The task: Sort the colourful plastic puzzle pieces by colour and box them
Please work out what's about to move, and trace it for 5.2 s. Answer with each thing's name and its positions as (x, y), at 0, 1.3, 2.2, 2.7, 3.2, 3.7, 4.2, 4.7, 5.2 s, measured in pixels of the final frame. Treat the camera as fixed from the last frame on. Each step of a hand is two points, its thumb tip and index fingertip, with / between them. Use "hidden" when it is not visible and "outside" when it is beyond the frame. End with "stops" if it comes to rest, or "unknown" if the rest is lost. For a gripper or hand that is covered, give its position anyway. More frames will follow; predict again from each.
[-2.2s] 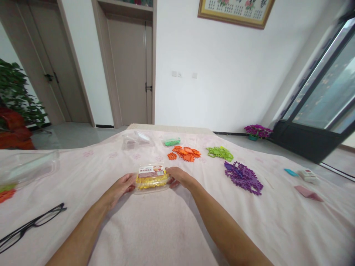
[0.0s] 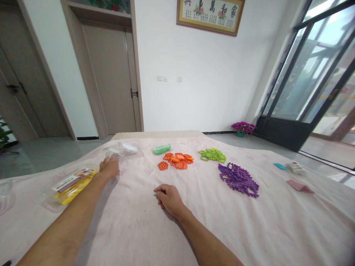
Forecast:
empty clear plastic box: (113, 154) (149, 189) (137, 189) (138, 186) (137, 183) (136, 182) (134, 182) (133, 182) (139, 184)
clear lid with red label: (113, 150) (150, 183) (175, 174) (191, 150) (187, 153) (179, 155) (172, 155) (166, 158) (176, 161)
pile of orange puzzle pieces: (177, 160) (177, 160) (177, 160) (177, 160) (177, 161) (169, 188) stops
left hand: (116, 171)/(118, 164) (150, 201)/(153, 206) (115, 191)/(121, 178) (136, 192)/(128, 184) (131, 192)/(125, 182) (130, 192)/(124, 181) (130, 192)/(123, 182) (127, 192)/(122, 182) (128, 194)/(126, 184)
right hand: (158, 195)/(154, 193) (156, 195)/(154, 185) (182, 174)/(181, 170) (198, 156)/(194, 154) (191, 155)/(187, 154) (189, 156)/(187, 156) (177, 157)/(172, 156) (174, 160)/(170, 159) (185, 162)/(181, 163)

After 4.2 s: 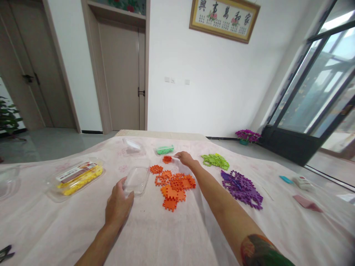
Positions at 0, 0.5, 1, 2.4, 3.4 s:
empty clear plastic box: (136, 180) (135, 180) (141, 183) (123, 187) (134, 202)
clear lid with red label: (175, 157) (169, 159) (180, 163) (198, 181) (198, 181)
pile of orange puzzle pieces: (174, 188) (174, 188) (174, 188) (174, 188) (179, 214)
left hand: (131, 190)/(125, 179) (128, 189)/(124, 179) (129, 192)/(128, 181) (124, 187)/(119, 185) (154, 207)/(159, 196)
right hand: (180, 159)/(175, 158) (177, 162)/(173, 161) (189, 165)/(184, 166) (211, 180)/(210, 176) (187, 199)/(182, 186)

